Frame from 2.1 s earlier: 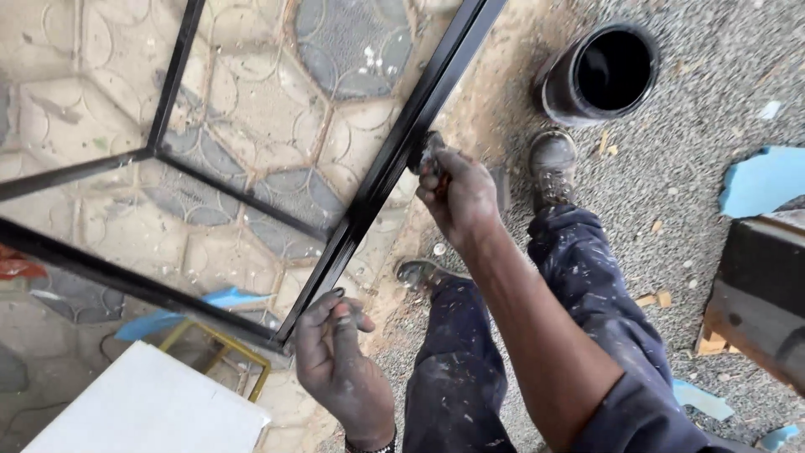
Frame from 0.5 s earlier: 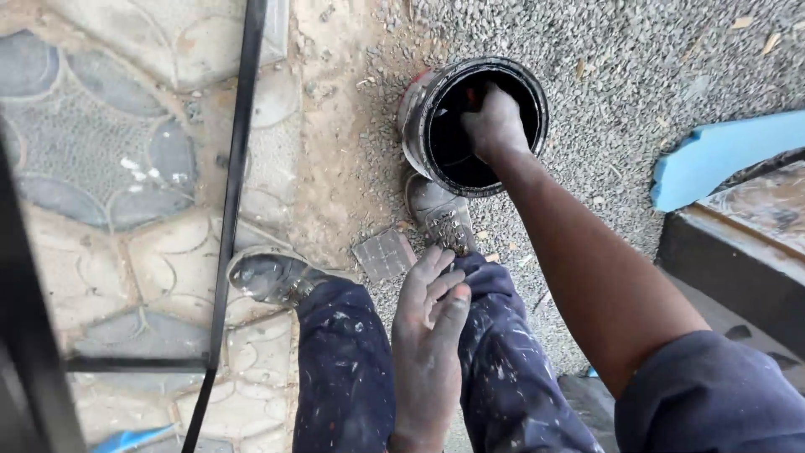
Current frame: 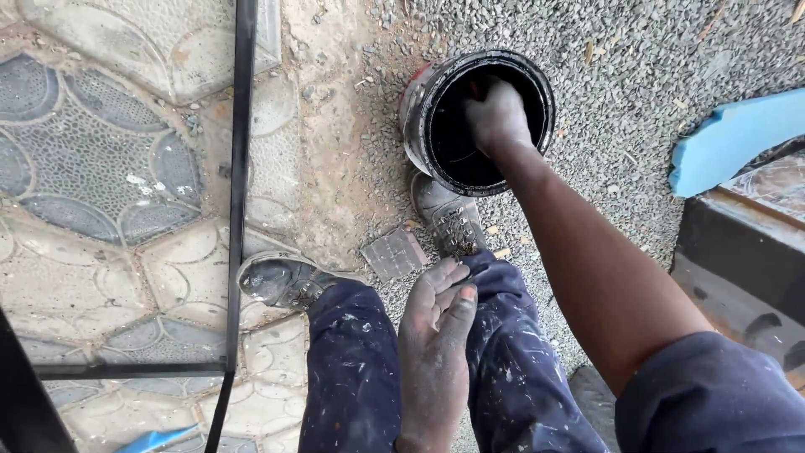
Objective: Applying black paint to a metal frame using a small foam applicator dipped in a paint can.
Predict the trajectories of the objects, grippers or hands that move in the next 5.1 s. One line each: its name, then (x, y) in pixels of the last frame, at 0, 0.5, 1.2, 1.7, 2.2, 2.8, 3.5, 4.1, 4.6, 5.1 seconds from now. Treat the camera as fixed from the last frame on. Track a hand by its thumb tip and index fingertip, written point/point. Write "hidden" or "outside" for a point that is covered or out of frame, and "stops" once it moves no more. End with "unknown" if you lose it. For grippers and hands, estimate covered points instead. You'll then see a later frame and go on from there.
small paint-soaked foam applicator: (473, 93) (453, 138) (459, 127) (453, 143) (451, 162) hidden hidden hidden outside outside
left hand: (466, 291)/(456, 261) (452, 280)/(448, 254) (446, 277)/(448, 253) (444, 273)/(448, 252) (406, 276)/(416, 255) outside outside outside outside outside
right hand: (469, 108)/(477, 105) (477, 137)/(463, 128) (475, 133)/(475, 123) (479, 146)/(464, 134) (462, 145)/(465, 154) unknown

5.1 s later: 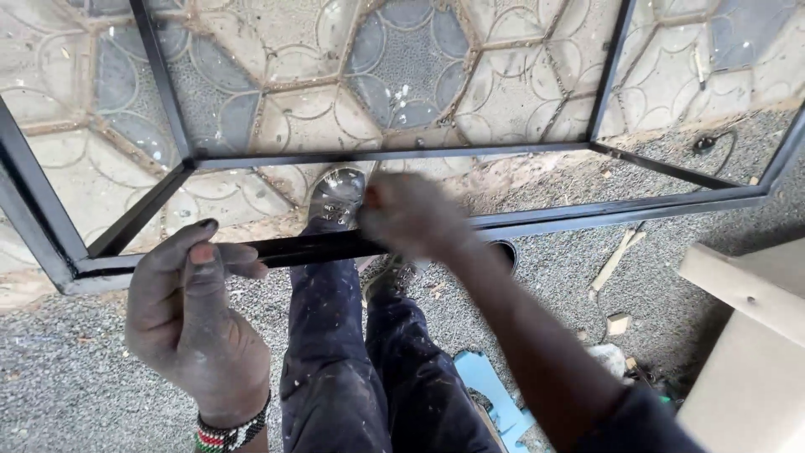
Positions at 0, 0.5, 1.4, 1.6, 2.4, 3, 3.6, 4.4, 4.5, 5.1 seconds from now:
small paint-soaked foam applicator: (369, 216) (523, 217) hidden hidden hidden (588, 227) (612, 213) (440, 234) (338, 251) (462, 286)
left hand: (204, 253)/(202, 234) (400, 265)/(396, 245) (578, 274)/(572, 263) (539, 260)/(535, 250) (621, 306)/(610, 295) (596, 286)/(582, 269) (533, 301)/(527, 278) (231, 352)/(238, 332) (229, 355)/(234, 330) (411, 351)/(408, 341)
right hand: (367, 216)/(370, 221) (525, 219)/(519, 226) (698, 213)/(693, 210) (718, 211)/(716, 207) (717, 208)/(712, 195) (583, 233)/(580, 236) (601, 223)/(602, 216) (442, 242)/(447, 245) (341, 253)/(338, 252) (459, 295)/(460, 288)

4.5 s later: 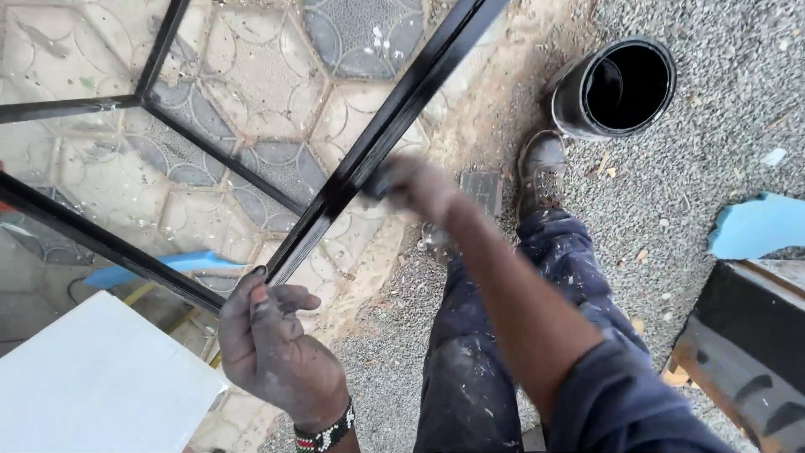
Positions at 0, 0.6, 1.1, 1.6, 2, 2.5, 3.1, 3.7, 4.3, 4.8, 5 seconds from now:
small paint-soaked foam applicator: (376, 185) (602, 123) (595, 87) (598, 95) (592, 103) (594, 93) (589, 116) (571, 147) (554, 31) (412, 162) (482, 71)
left hand: (259, 295)/(261, 279) (525, 226)/(527, 220) (584, 164)/(571, 156) (604, 161)/(592, 155) (613, 163)/(604, 159) (619, 160)/(608, 160) (631, 159)/(616, 155) (573, 202)/(567, 192) (486, 186)/(487, 173) (405, 215)/(408, 199) (365, 231)/(372, 215)
right hand: (380, 185)/(377, 186) (604, 134)/(603, 126) (599, 97)/(600, 92) (614, 90)/(608, 91) (611, 99)/(615, 93) (599, 99)/(609, 93) (604, 109)/(596, 114) (589, 134)/(583, 132) (570, 31)/(578, 25) (432, 159)/(425, 154) (492, 81)/(499, 90)

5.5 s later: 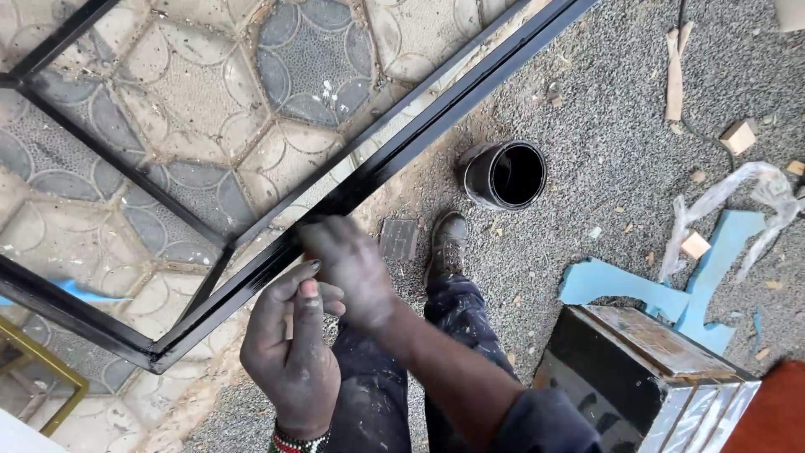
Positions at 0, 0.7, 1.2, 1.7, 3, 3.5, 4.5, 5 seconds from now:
small paint-soaked foam applicator: (303, 242) (435, 134) (528, 59) (364, 240) (211, 351) (414, 173) (594, 8) outside
left hand: (306, 288)/(314, 272) (198, 308)/(202, 290) (241, 301)/(245, 282) (218, 290)/(224, 272) (32, 412)/(34, 390) (279, 335)/(286, 317) (548, 219)/(543, 207) (555, 217)/(550, 204)
right hand: (332, 244)/(316, 235) (270, 266)/(266, 258) (533, 53)/(540, 66) (366, 238)/(360, 240) (224, 340)/(225, 338) (418, 178)/(422, 176) (583, 18)/(589, 27) outside

